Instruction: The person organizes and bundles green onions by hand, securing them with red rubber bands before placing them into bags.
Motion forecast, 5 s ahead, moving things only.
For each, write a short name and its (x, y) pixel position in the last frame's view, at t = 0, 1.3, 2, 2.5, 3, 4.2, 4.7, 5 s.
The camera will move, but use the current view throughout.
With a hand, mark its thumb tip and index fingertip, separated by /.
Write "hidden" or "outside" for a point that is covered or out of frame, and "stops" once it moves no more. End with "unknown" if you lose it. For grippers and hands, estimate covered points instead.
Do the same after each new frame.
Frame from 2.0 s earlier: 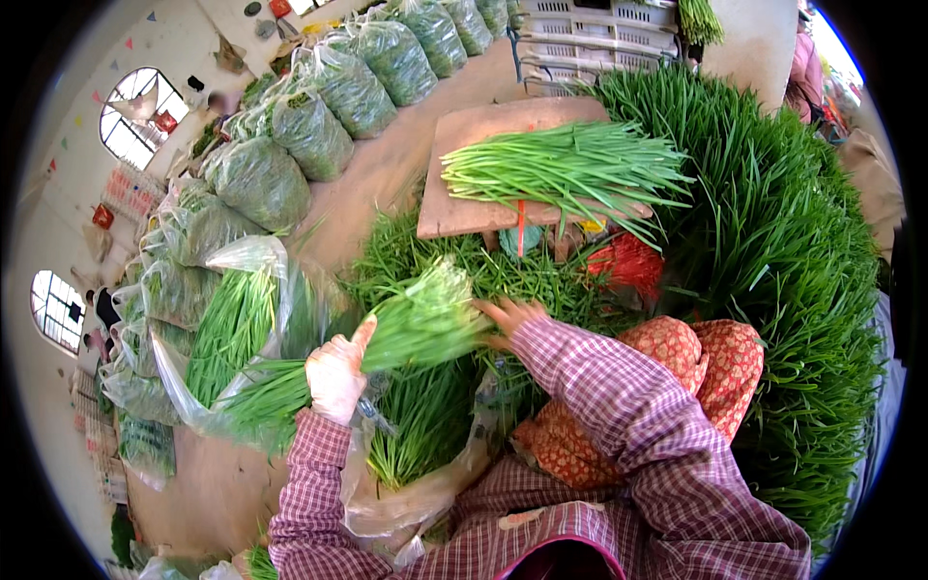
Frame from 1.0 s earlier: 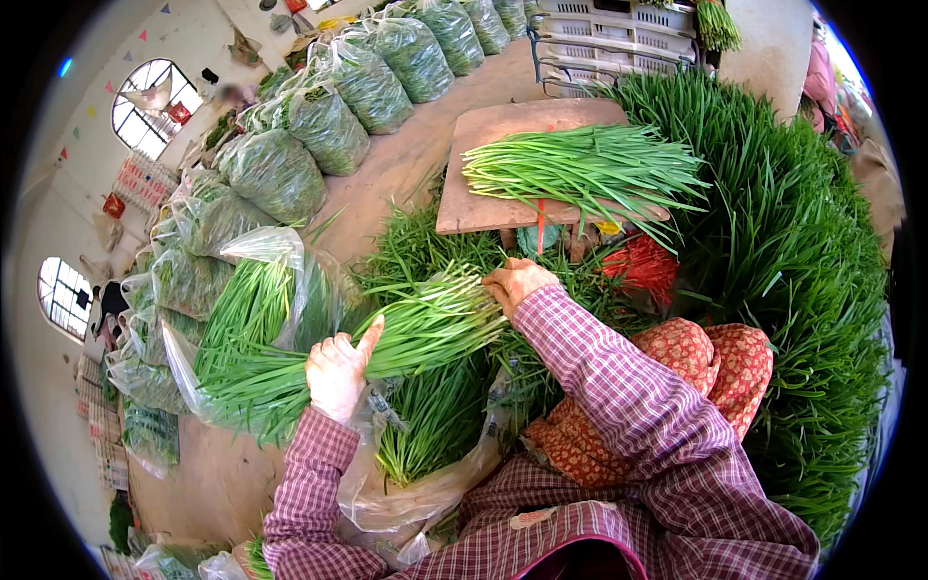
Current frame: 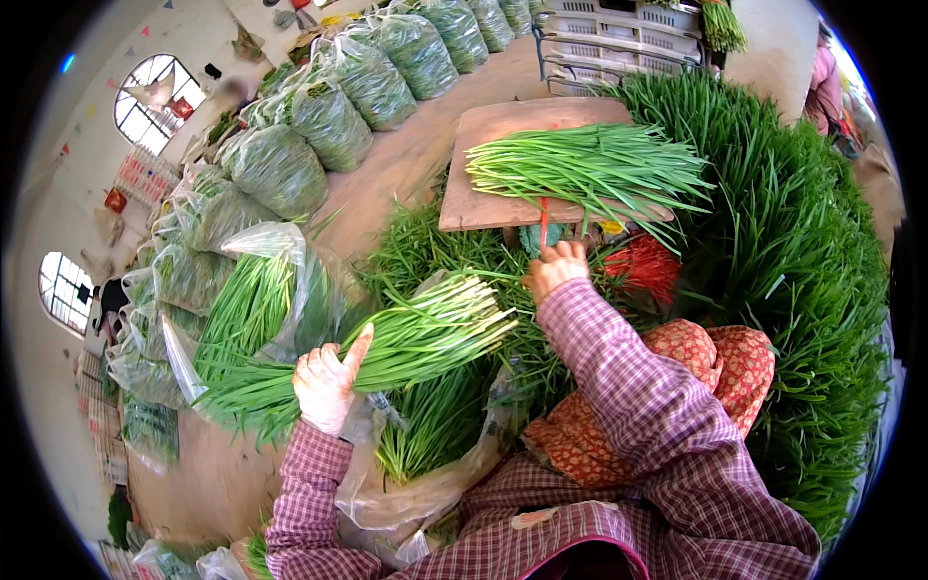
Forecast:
bunch of green onions: (380, 352) (376, 356) (398, 345) (396, 339) (411, 336) (408, 336) (411, 341) (415, 346)
left hand: (325, 357)/(368, 327) (327, 363)/(364, 329) (372, 381)/(359, 339) (391, 407)/(386, 374) (410, 406)/(405, 368) (416, 401)/(418, 375) (408, 408)/(415, 389) (409, 417)/(414, 396)
right hand: (530, 285)/(540, 275) (494, 296)/(497, 291) (552, 262)/(560, 258) (539, 292)/(538, 281) (454, 297)/(465, 278) (438, 392)/(445, 386) (494, 292)/(508, 249) (507, 200)/(496, 207)

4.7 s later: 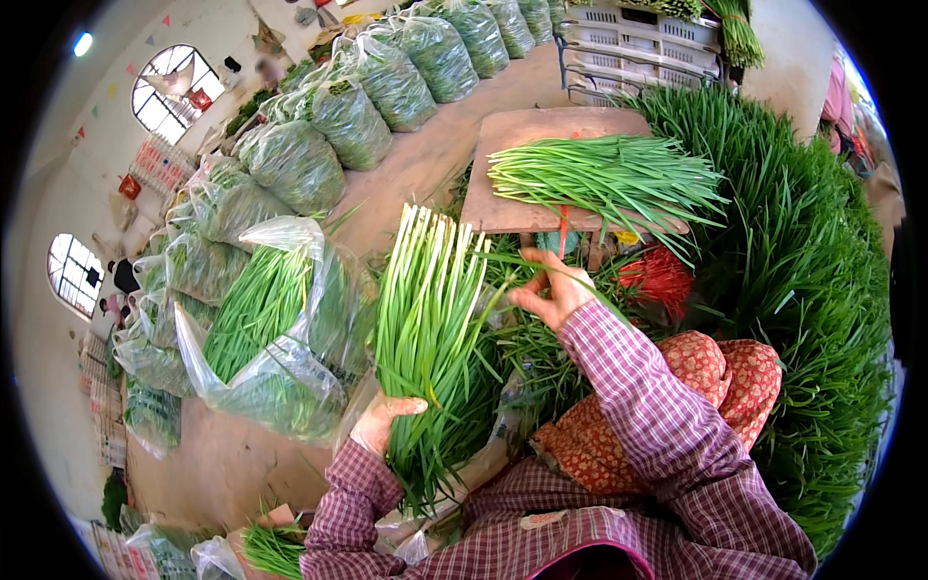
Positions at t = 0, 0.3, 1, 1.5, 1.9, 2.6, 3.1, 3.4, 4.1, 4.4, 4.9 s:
bunch of green onions: (426, 341) (430, 346) (427, 348) (429, 348) (440, 358) (432, 344) (434, 348) stops
left hand: (420, 407)/(428, 389) (420, 416)/(426, 396) (424, 417)/(431, 402) (427, 426)/(437, 396) (428, 427)/(432, 394) (440, 414)/(435, 384) stops
right hand: (512, 296)/(527, 254) (530, 206)/(519, 212) (463, 297)/(466, 285) (463, 306)/(478, 285) (525, 235)/(534, 233) (482, 300)/(500, 262) (478, 305)/(491, 294) (479, 304)/(492, 295) (484, 274)/(493, 264) (477, 293)/(483, 281) (467, 306)/(485, 300)

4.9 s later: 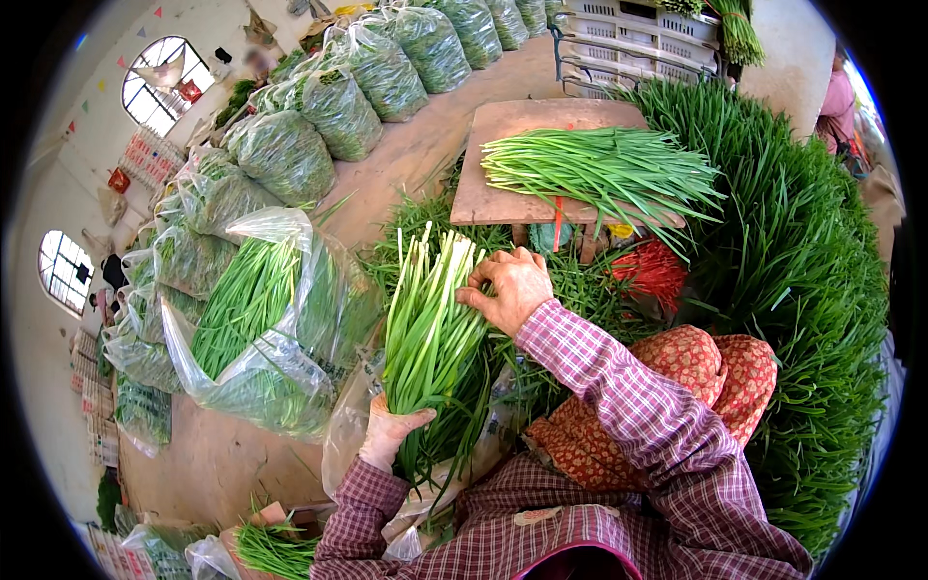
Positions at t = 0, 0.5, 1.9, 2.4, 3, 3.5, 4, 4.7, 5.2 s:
bunch of green onions: (428, 348) (422, 354) (426, 341) (449, 336) (443, 356) (389, 356) (427, 352) (478, 354) (582, 265)
left hand: (432, 414)/(423, 386) (425, 421)/(416, 397) (437, 405)/(431, 388) (454, 403)/(440, 377) (436, 410)/(427, 385) (397, 414)/(399, 398) (433, 422)/(442, 404) (482, 423)/(458, 393) (426, 399)/(424, 375)
right hand: (461, 298)/(479, 292) (560, 208)/(566, 207) (461, 306)/(464, 298) (425, 356)/(424, 344) (492, 137)/(471, 131) (491, 331)/(503, 331) (467, 297)/(439, 284) (486, 263)/(477, 241) (619, 133)/(602, 119)

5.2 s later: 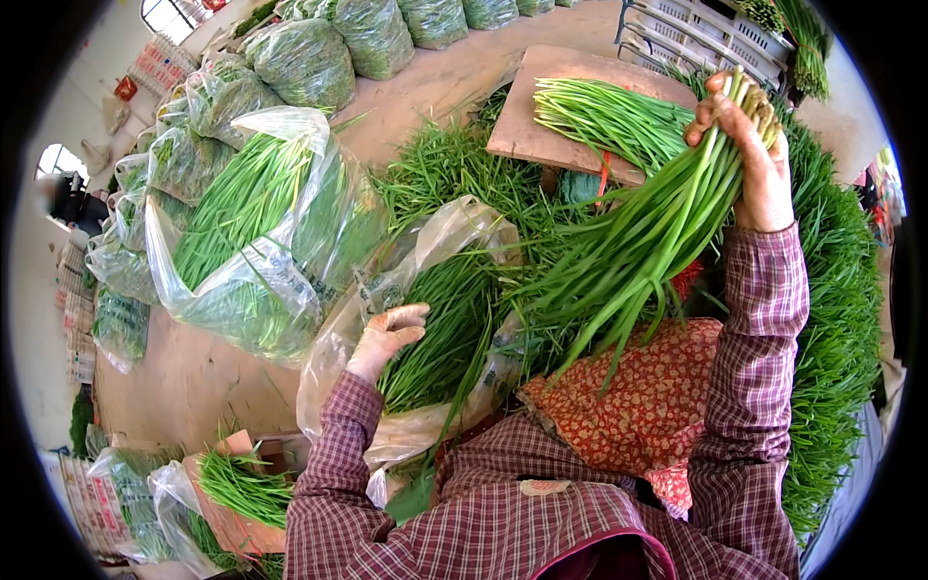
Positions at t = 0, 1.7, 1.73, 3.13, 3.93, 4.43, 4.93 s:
bunch of green onions: (652, 225) (579, 264) (580, 265) (567, 271) (428, 189) (424, 185) (417, 199)
left hand: (424, 336)/(425, 310) (480, 274)/(476, 252) (478, 274)/(474, 253) (580, 197)/(580, 144) (354, 96)/(361, 75) (328, 94)/(325, 71) (354, 124)/(345, 96)
right hand: (726, 104)/(707, 85) (530, 180)/(542, 181) (533, 178)/(543, 178) (522, 148)/(524, 120) (530, 260)/(524, 224) (510, 211)/(517, 193) (492, 234)/(503, 224)

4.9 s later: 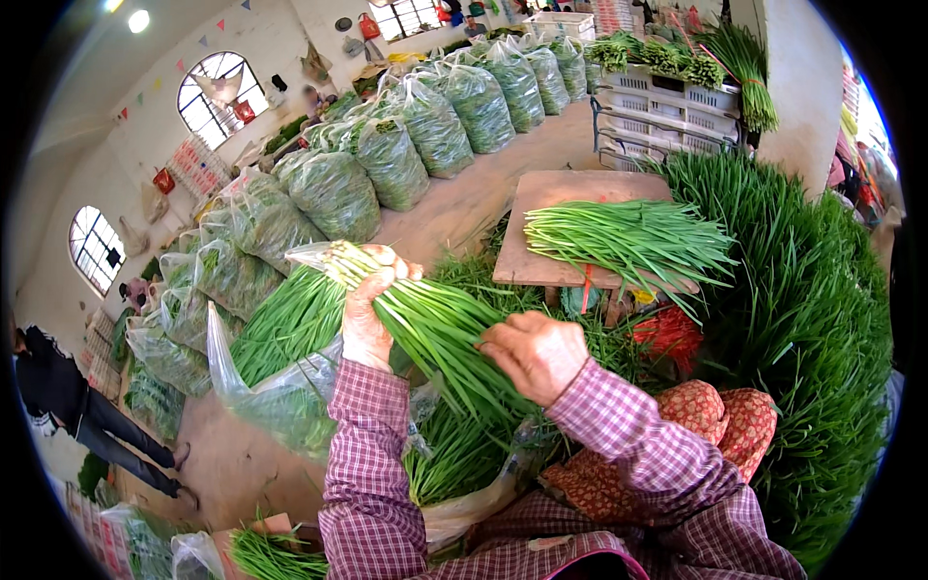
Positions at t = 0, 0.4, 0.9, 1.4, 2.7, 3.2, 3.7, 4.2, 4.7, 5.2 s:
bunch of green onions: (438, 326) (441, 350) (469, 359) (474, 345) (605, 230) (607, 236) (609, 236) (623, 241) (627, 234) (626, 242)
red tie strip: (586, 286) (586, 286) (586, 286) (586, 286) (586, 286) (586, 286) (586, 286) (579, 287) (592, 229) (586, 246)
left hand: (392, 277)/(384, 256) (417, 287)/(409, 267) (470, 295)/(469, 280) (473, 294)/(455, 268) (516, 184)/(505, 173) (589, 246)/(581, 199) (581, 262)/(586, 203) (583, 255)/(584, 207) (584, 264)/(584, 207) (588, 267)/(583, 207)
right hand: (490, 346)/(498, 339) (548, 291)/(560, 276) (508, 298)/(515, 293) (494, 365)/(511, 268) (611, 239)/(598, 200) (611, 253)/(602, 207) (618, 245)/(608, 205) (592, 288)/(591, 282) (591, 227)/(595, 218) (655, 209)/(659, 210)

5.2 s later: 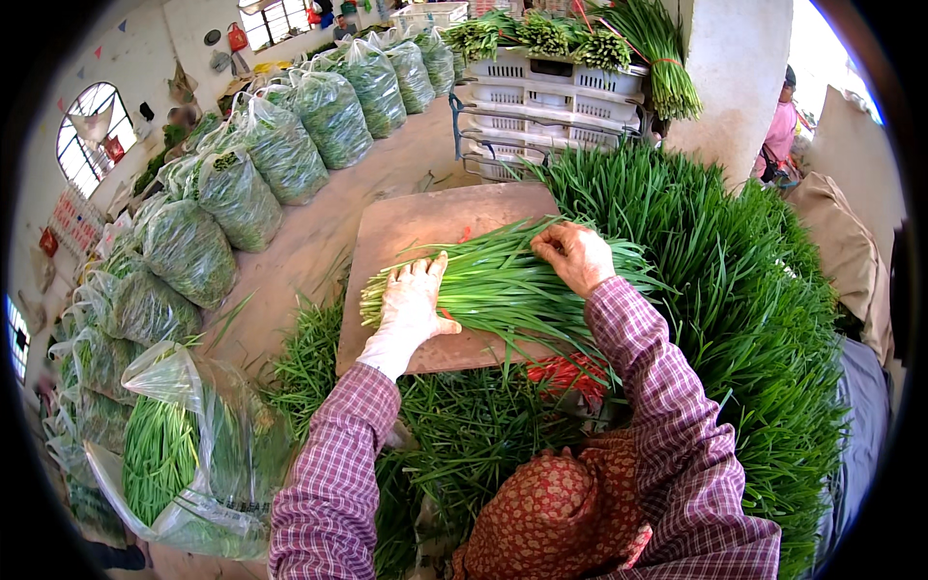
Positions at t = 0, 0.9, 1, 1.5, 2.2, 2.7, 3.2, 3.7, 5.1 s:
red tie strip: (445, 313) (445, 313) (445, 312) (439, 310) (449, 313) (449, 313) (465, 312) (447, 306) (445, 312)
left hand: (454, 331)/(438, 253) (453, 329)/(439, 252) (453, 329)/(439, 252) (453, 325)/(441, 253) (454, 328)/(440, 254) (455, 328)/(441, 252) (467, 322)/(452, 250) (456, 324)/(442, 254) (432, 239)/(427, 231)
right hand: (537, 247)/(542, 246) (471, 360)/(485, 353) (472, 333)/(475, 321) (453, 304)/(458, 299) (459, 405)/(477, 399) (463, 408)/(457, 383) (475, 339)/(477, 319) (458, 300)/(462, 293) (450, 297)/(451, 291)

